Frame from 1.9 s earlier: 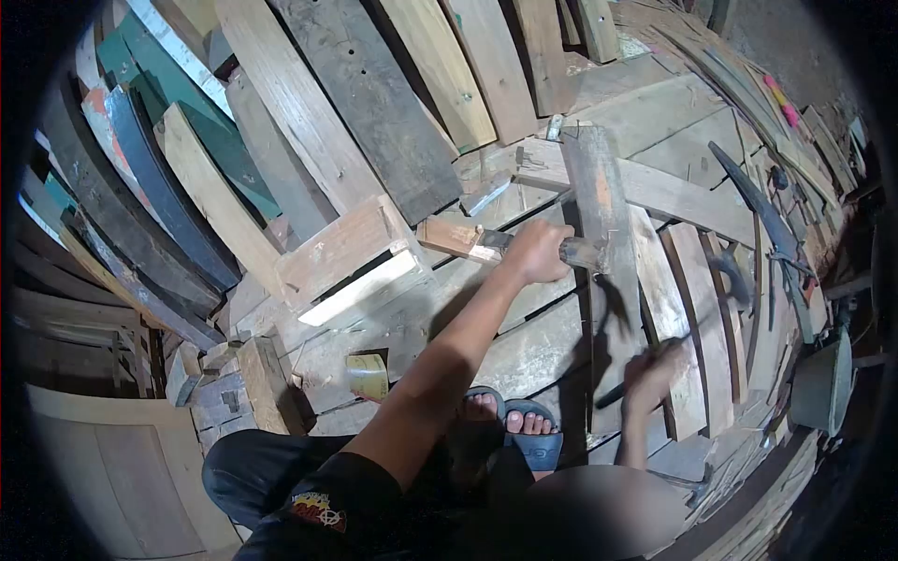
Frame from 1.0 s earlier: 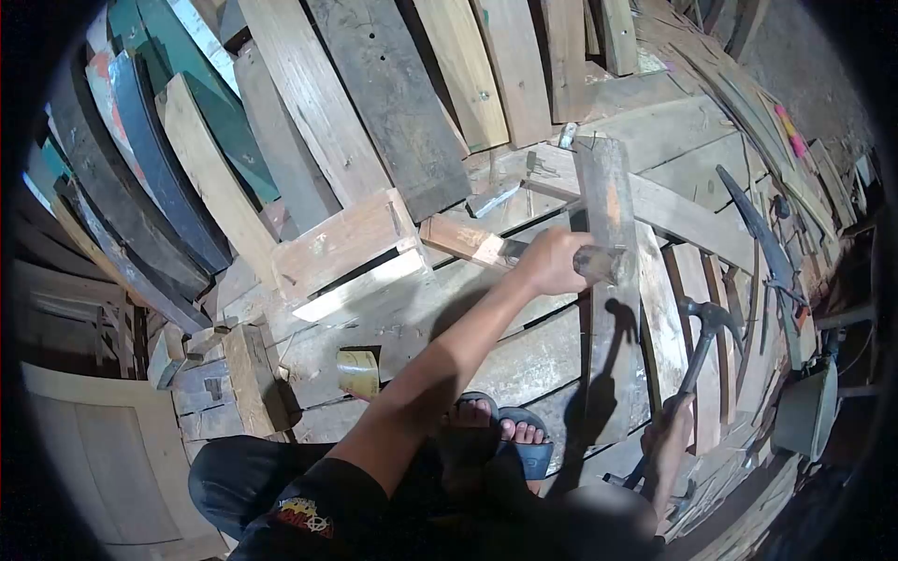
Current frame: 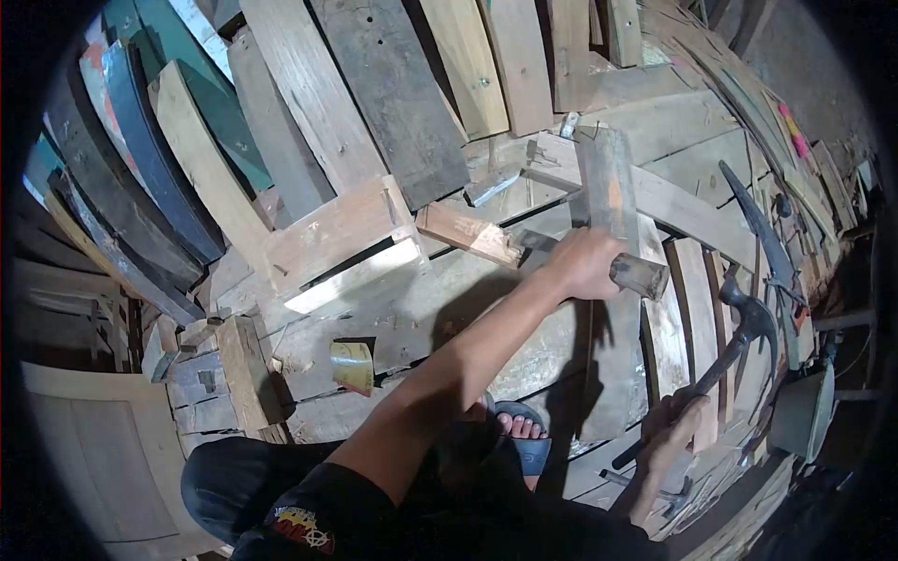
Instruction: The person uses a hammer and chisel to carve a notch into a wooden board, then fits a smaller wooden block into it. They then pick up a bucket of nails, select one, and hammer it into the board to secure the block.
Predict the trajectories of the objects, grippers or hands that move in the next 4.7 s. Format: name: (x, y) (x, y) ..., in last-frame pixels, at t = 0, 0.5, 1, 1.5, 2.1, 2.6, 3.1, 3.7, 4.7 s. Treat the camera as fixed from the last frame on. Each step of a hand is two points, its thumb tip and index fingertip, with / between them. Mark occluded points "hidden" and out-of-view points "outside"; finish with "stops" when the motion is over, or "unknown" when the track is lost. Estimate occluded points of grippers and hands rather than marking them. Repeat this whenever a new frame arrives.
claw hammer: (724, 362) (727, 372) (656, 335) (724, 370) (734, 376) (785, 391) (763, 353) (703, 321) (718, 349)
wooden-handled chisel: (589, 261) (572, 263) (571, 256) (571, 256) (564, 254) (558, 247) (551, 247) (499, 237) (576, 252)
left hand: (611, 278)/(618, 264) (593, 284)/(600, 264) (590, 274)/(600, 255) (588, 272)/(596, 256) (582, 268)/(585, 257) (576, 262)/(579, 249) (566, 262)/(572, 252) (524, 257)/(531, 233) (595, 268)/(605, 250)
right hand: (708, 397)/(674, 407) (715, 405)/(687, 419) (648, 360)/(627, 386) (709, 380)/(679, 383) (709, 383)/(683, 383) (785, 402)/(756, 389) (750, 380)/(722, 380) (701, 351)/(673, 375) (715, 379)/(686, 401)

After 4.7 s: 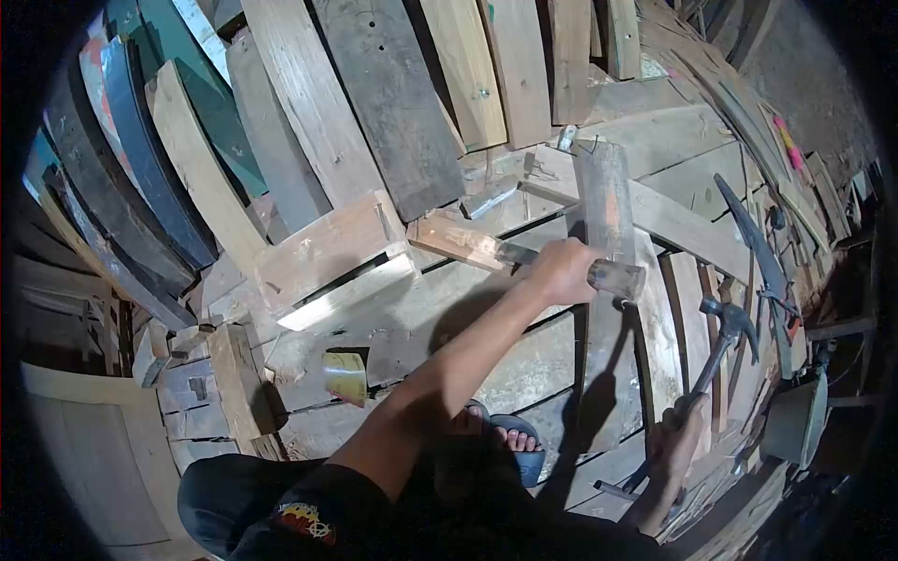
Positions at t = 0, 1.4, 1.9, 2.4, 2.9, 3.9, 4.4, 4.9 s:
claw hammer: (711, 365) (702, 358) (647, 357) (660, 357) (748, 409) (757, 368) (661, 342) (763, 369)
wooden-handled chisel: (572, 268) (570, 276) (566, 278) (568, 274) (564, 271) (549, 259) (521, 255) (583, 263)
left hand: (591, 284)/(601, 266) (589, 293)/(598, 273) (582, 293)/(597, 270) (583, 289)/(587, 271) (578, 286)/(580, 272) (570, 282)/(571, 262) (546, 273)/(548, 251) (604, 280)/(610, 260)
right hand: (708, 394)/(679, 416) (700, 381)/(673, 400) (639, 382)/(621, 402) (662, 381)/(637, 389) (745, 418)/(717, 412) (738, 394)/(710, 401) (656, 370)/(635, 393) (751, 399)/(723, 403)

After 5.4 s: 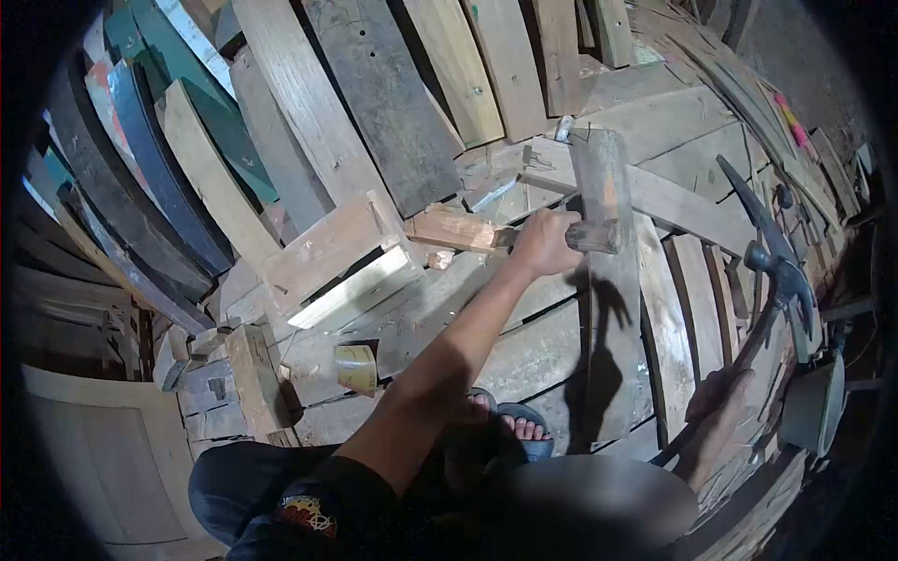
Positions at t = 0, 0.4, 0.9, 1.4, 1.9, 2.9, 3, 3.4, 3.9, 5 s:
claw hammer: (759, 334) (734, 338) (657, 319) (691, 340) (754, 370) (736, 334) (767, 359) (666, 317) (623, 316) (703, 316)
wooden-handled chisel: (556, 237) (561, 246) (562, 253) (556, 246) (557, 249) (550, 245) (548, 246) (545, 233) (538, 248) (527, 238)
left hand: (580, 250)/(575, 236) (580, 262)/(578, 246) (580, 267)/(579, 254) (575, 257)/(573, 245) (574, 260)/(574, 247) (568, 262)/(571, 245) (570, 262)/(573, 244) (561, 246)/(566, 230) (561, 264)/(562, 242) (549, 249)/(553, 230)
right hand: (750, 368)/(719, 387) (735, 372)/(704, 396) (667, 352)/(653, 375) (661, 355)/(653, 373) (736, 372)/(706, 383) (709, 359)/(695, 378) (754, 366)/(725, 383) (662, 340)/(643, 370) (635, 338)/(619, 364) (683, 332)/(661, 359)

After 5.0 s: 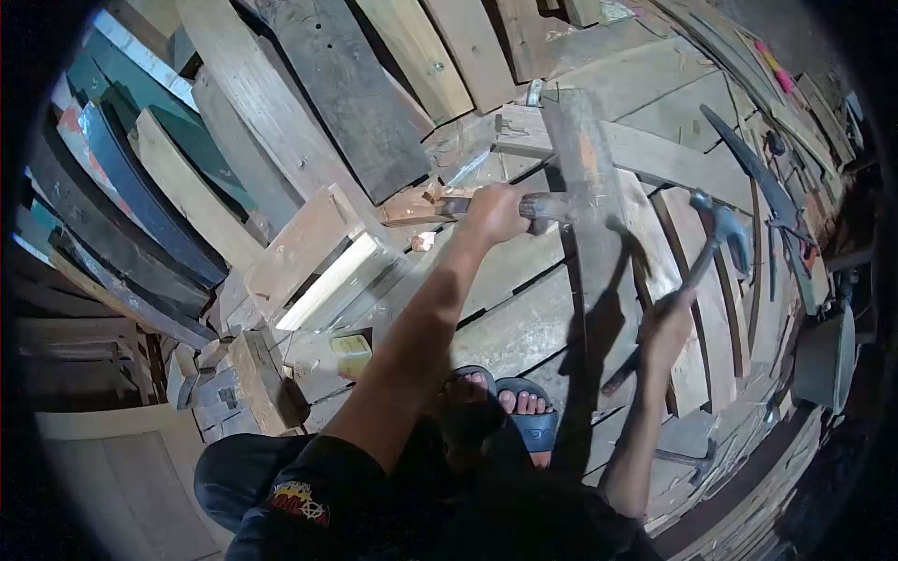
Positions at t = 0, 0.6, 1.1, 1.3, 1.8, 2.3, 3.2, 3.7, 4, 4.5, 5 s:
claw hammer: (697, 272) (689, 266) (684, 275) (731, 263) (674, 250) (640, 242) (734, 263) (681, 285) (656, 280) (561, 254) (586, 200)
wooden-handled chisel: (502, 208) (529, 202) (523, 182) (526, 197) (516, 193) (512, 191) (506, 187) (506, 219) (447, 296) (436, 304) (502, 242)
left hand: (526, 216)/(529, 196) (560, 214)/(554, 195) (547, 190)/(540, 180) (549, 201)/(542, 191) (532, 204)/(534, 191) (527, 201)/(533, 183) (522, 198)/(525, 185) (514, 238)/(520, 223) (431, 302)/(449, 279) (444, 328)/(447, 290) (490, 266)/(490, 208)
right hand: (677, 291)/(657, 320) (692, 285)/(663, 318) (689, 297)/(661, 330) (727, 289)/(698, 325) (672, 274)/(660, 310) (641, 268)/(628, 297) (722, 264)/(692, 287) (675, 290)/(658, 321) (645, 290)/(636, 321) (560, 268)/(556, 304) (554, 229)/(577, 242)

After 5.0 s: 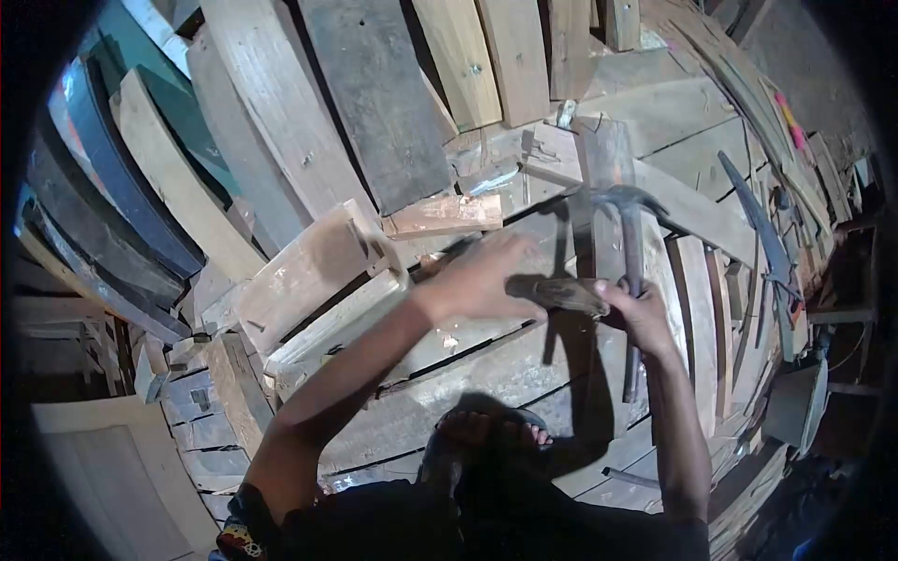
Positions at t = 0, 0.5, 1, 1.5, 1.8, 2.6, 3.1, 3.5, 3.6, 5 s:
claw hammer: (633, 259) (690, 283) (696, 289) (707, 320) (726, 328) (725, 331) (714, 306) (722, 306) (728, 306) (693, 308)
wooden-handled chisel: (540, 289) (596, 307) (598, 316) (609, 353) (638, 352) (634, 339) (622, 340) (625, 322) (629, 318) (596, 326)
small reddish wooden block: (443, 216) (446, 217) (491, 268) (495, 299) (504, 313) (484, 313) (477, 304) (483, 292) stops
left hand: (524, 312)/(530, 248) (459, 225)/(468, 191) (512, 281)/(531, 254) (514, 326)/(532, 294) (531, 339)/(542, 306) (505, 336)/(523, 305) (492, 336)/(519, 312) (508, 322)/(527, 288) (504, 325)/(523, 293) (497, 325)/(497, 286)
right hand: (598, 286)/(614, 298) (652, 307)/(671, 327) (665, 309)/(678, 331) (677, 350)/(689, 367) (693, 358)/(704, 372) (698, 345)/(700, 356) (683, 334)/(696, 349) (693, 324)/(696, 334) (698, 322)/(704, 338) (660, 326)/(673, 348)

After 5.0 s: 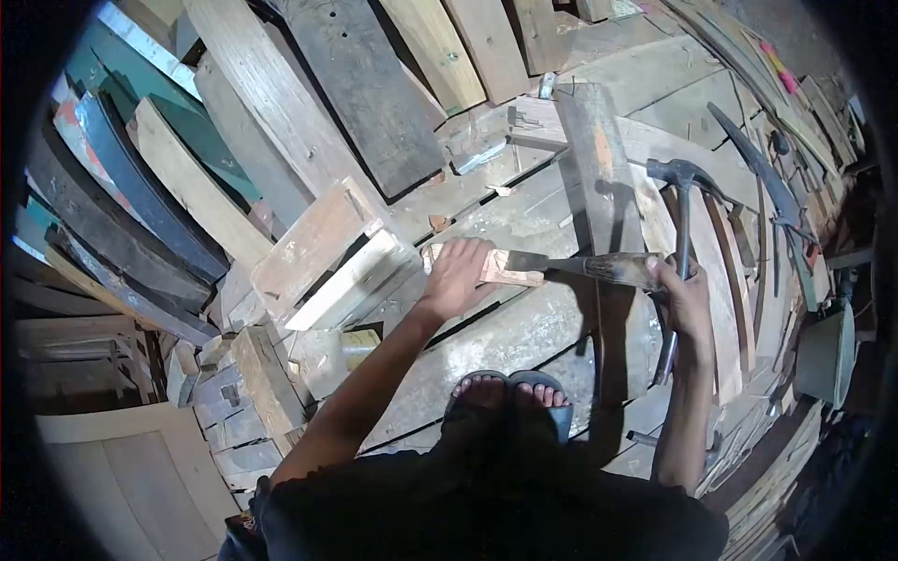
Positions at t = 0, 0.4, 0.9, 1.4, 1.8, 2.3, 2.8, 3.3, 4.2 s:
claw hammer: (682, 236) (692, 237) (691, 230) (690, 228) (688, 221) (779, 341) (768, 330) (725, 326) (685, 318)
wooden-handled chisel: (586, 266) (599, 265) (599, 261) (598, 257) (603, 253) (595, 258) (585, 259) (582, 262) (570, 256)
left hand: (497, 284)/(492, 246) (502, 277)/(500, 247) (520, 242)/(504, 202) (608, 269)/(604, 252) (634, 267)/(631, 247) (629, 272)/(632, 254) (619, 272)/(623, 255) (614, 278)/(616, 261) (597, 270)/(604, 253)
right hand: (652, 258)/(670, 280) (658, 261)/(679, 283) (658, 257)/(681, 268) (662, 251)/(678, 267) (670, 241)/(669, 253) (776, 357)/(748, 362) (763, 355)/(734, 366) (732, 344)/(707, 367) (697, 342)/(673, 366)

